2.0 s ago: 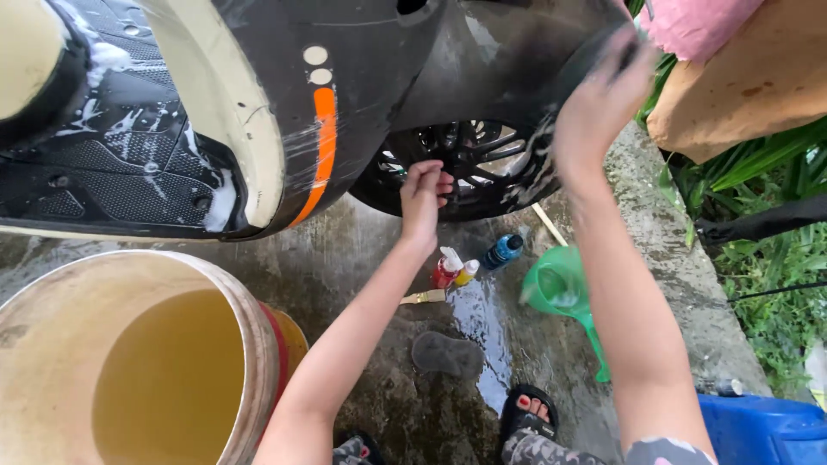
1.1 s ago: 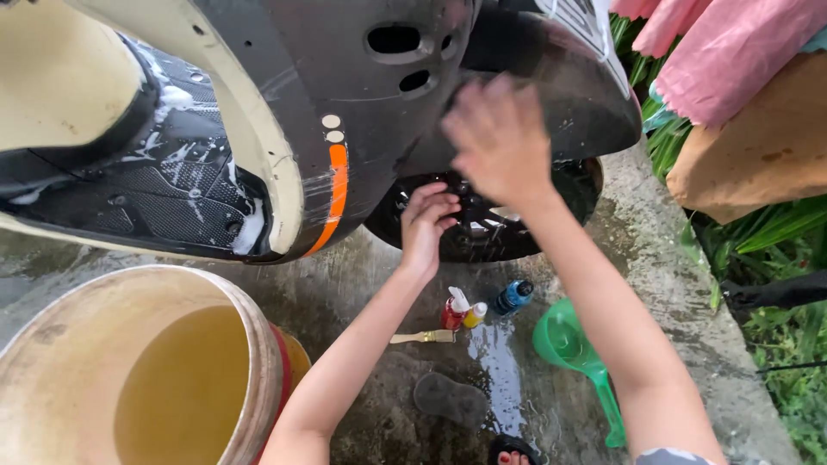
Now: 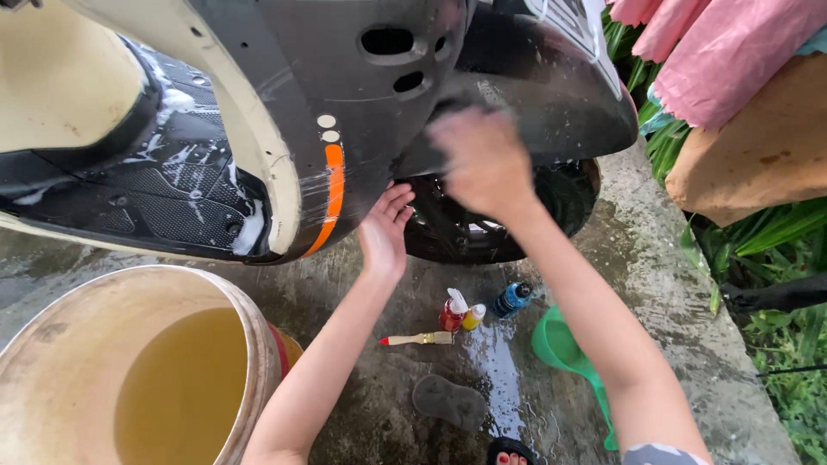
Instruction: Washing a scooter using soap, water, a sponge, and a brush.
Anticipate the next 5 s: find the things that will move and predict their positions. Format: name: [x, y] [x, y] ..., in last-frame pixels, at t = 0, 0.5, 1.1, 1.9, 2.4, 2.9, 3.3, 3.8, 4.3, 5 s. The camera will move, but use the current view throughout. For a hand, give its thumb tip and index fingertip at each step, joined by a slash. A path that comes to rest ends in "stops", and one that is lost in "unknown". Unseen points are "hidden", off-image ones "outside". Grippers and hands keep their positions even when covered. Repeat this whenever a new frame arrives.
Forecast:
dark gray soapy sponge: [459, 119] [467, 90] [477, 57] [645, 107] [642, 91] [520, 159] [431, 170] [494, 65] [469, 130] [483, 66]
left hand: [376, 194]/[394, 184] [401, 185]/[409, 185] [395, 187]/[404, 189] [412, 198]/[419, 192] [409, 188]/[420, 194] [406, 189]/[422, 189] [394, 211]/[406, 206] [409, 207]/[417, 207] [418, 225]/[417, 228] [460, 253]/[457, 249]
right hand: [453, 159]/[443, 133] [537, 35]/[542, 31] [477, 23]/[494, 7] [648, 104]/[632, 104] [627, 100]/[631, 84] [498, 189]/[499, 175] [414, 204]/[406, 190] [445, 127]/[461, 84] [453, 177]/[454, 160] [452, 77]/[471, 38]

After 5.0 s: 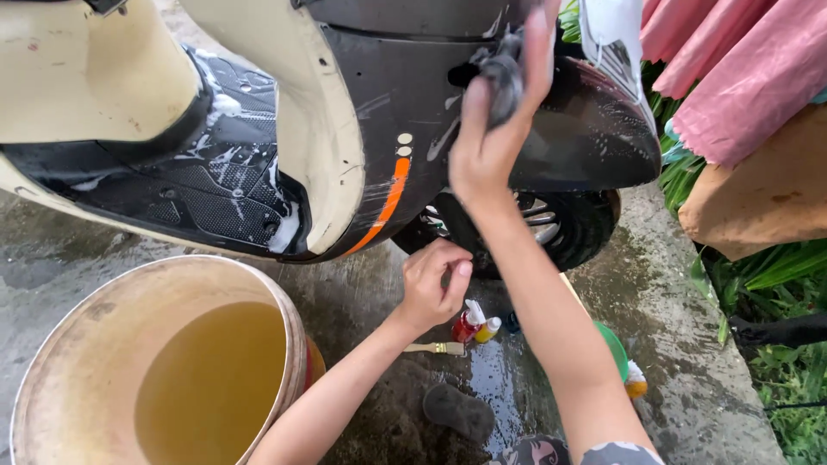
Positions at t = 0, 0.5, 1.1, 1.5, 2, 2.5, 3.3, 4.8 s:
dark gray soapy sponge: [501, 80] [455, 123] [506, 122] [611, 1] [401, 216] [349, 220] hidden [465, 64]
large yellow and white bucket: [168, 372] [168, 372] [169, 368] [148, 410] [101, 436] [150, 422] [97, 453] [97, 453]
left hand: [465, 261]/[462, 257] [371, 192]/[344, 174] [320, 322]/[316, 295] [310, 413]/[306, 395] [360, 384]/[366, 367] [358, 379]/[336, 359] [352, 378]/[349, 362] [447, 134]/[470, 89]
right hand: [470, 88]/[492, 53] [440, 141]/[446, 104] [512, 150]/[496, 139] outside [412, 222]/[384, 213] [369, 253]/[343, 238] unknown

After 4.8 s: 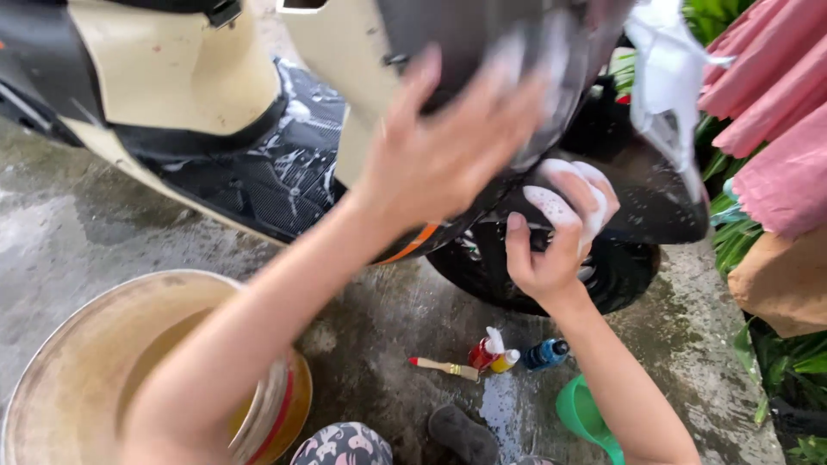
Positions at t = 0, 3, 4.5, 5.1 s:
dark gray soapy sponge: [530, 84] [368, 30] [371, 206] [371, 178]
left hand: [501, 147]/[530, 108] [262, 127]/[252, 107] [379, 219]/[372, 201] [380, 194]/[381, 187]
right hand: [515, 213]/[532, 193] [363, 40]/[381, 36] [505, 208]/[529, 181] [480, 213]/[495, 177]

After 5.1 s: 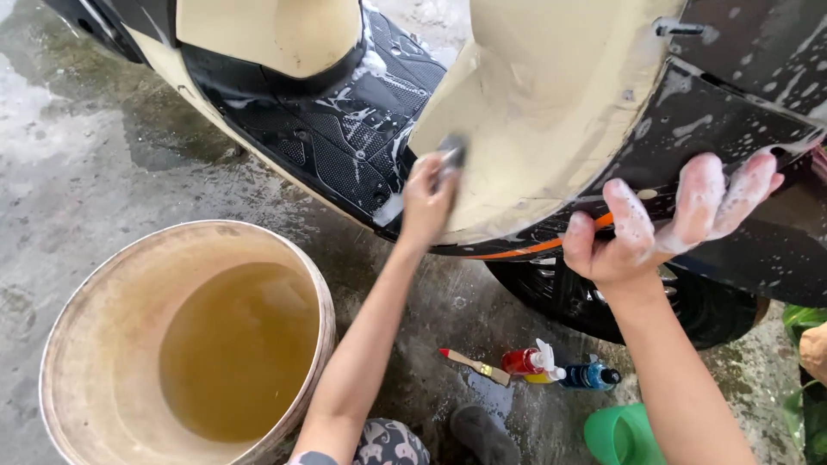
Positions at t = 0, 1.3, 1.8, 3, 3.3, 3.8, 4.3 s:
dark gray soapy sponge: [448, 158] [540, 237] [546, 210] [536, 198] [524, 200] [517, 199] [496, 190]
left hand: [454, 175]/[455, 169] [501, 231]/[508, 225] [493, 229]/[495, 220] [489, 225]/[495, 218] [512, 208]/[519, 201] [490, 193]/[498, 200] [492, 185]/[500, 196]
right hand: [582, 221]/[617, 185] [533, 256]/[545, 231] [533, 220]/[525, 200] [534, 200]/[533, 205] [524, 222]/[524, 195] [531, 214]/[547, 197] [522, 254]/[542, 217]

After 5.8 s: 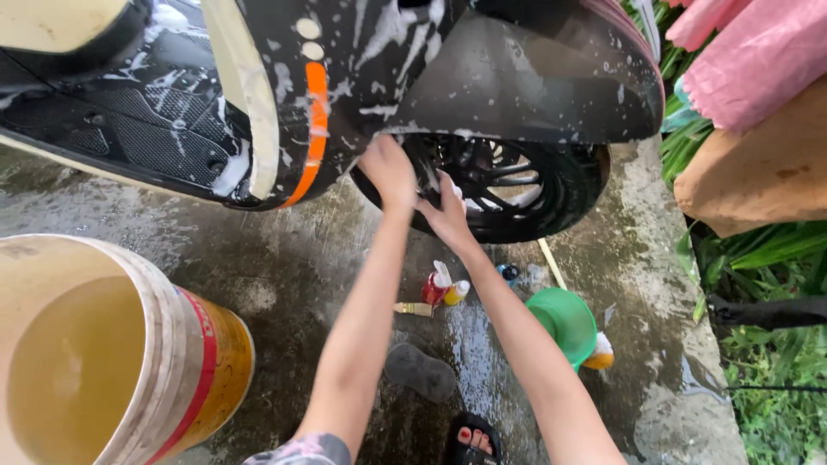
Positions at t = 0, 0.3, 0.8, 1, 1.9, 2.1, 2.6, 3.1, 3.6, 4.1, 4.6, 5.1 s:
dark gray soapy sponge: [385, 142] [379, 150] [381, 150] [392, 157] [366, 148] [371, 156] [383, 162] [402, 169] [375, 169] [369, 168] [362, 176] hidden
left hand: [384, 137]/[391, 149] [386, 141]/[390, 143] [392, 146]/[393, 144] [416, 171]/[413, 154] [369, 137]/[378, 133] [371, 139]/[368, 125] [371, 152]/[377, 153] [426, 185]/[413, 161] [405, 165]/[385, 147] [387, 155]/[371, 143] [380, 159]/[382, 155] [394, 167]/[397, 166]
right hand: [413, 198]/[434, 168] [414, 202]/[433, 171] [413, 205]/[432, 171] [414, 203]/[431, 173] [411, 202]/[429, 170] [409, 213]/[430, 177] [409, 218]/[428, 182] [424, 213]/[436, 183] [420, 213]/[429, 185] [418, 208]/[425, 184] [414, 219]/[428, 194] [418, 219]/[430, 198]

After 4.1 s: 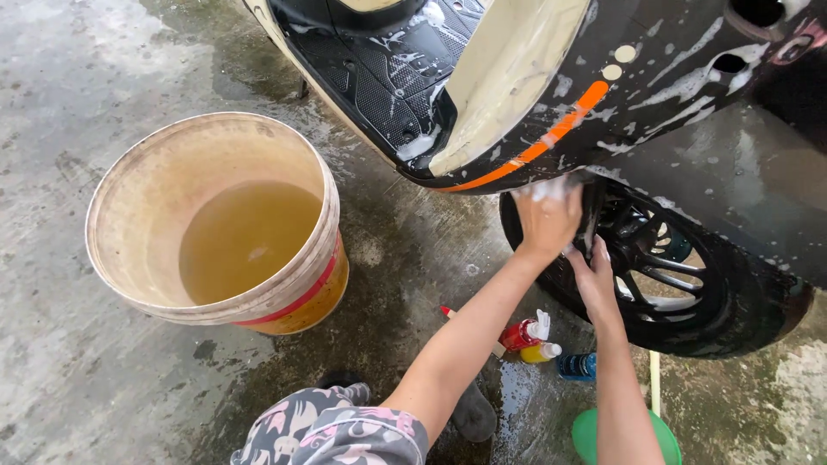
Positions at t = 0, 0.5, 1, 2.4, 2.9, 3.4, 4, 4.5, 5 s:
dark gray soapy sponge: [553, 189] [543, 193] hidden [571, 227] [611, 222] [614, 226] [621, 278] [604, 279] hidden
left hand: [576, 186]/[568, 169] [569, 186]/[570, 183] [565, 201]/[567, 201] [563, 250]/[568, 233] [537, 237]/[549, 234] [558, 226]/[568, 213] [560, 216]/[570, 202] [570, 203]/[590, 207] [546, 187]/[562, 174]
right hand: [569, 246]/[583, 230] [556, 255]/[578, 240] [561, 256]/[579, 244] [573, 241]/[602, 217] [585, 231]/[613, 206] [614, 224]/[617, 214] [612, 297]/[620, 271] [597, 282]/[605, 265] [610, 198]/[602, 189]

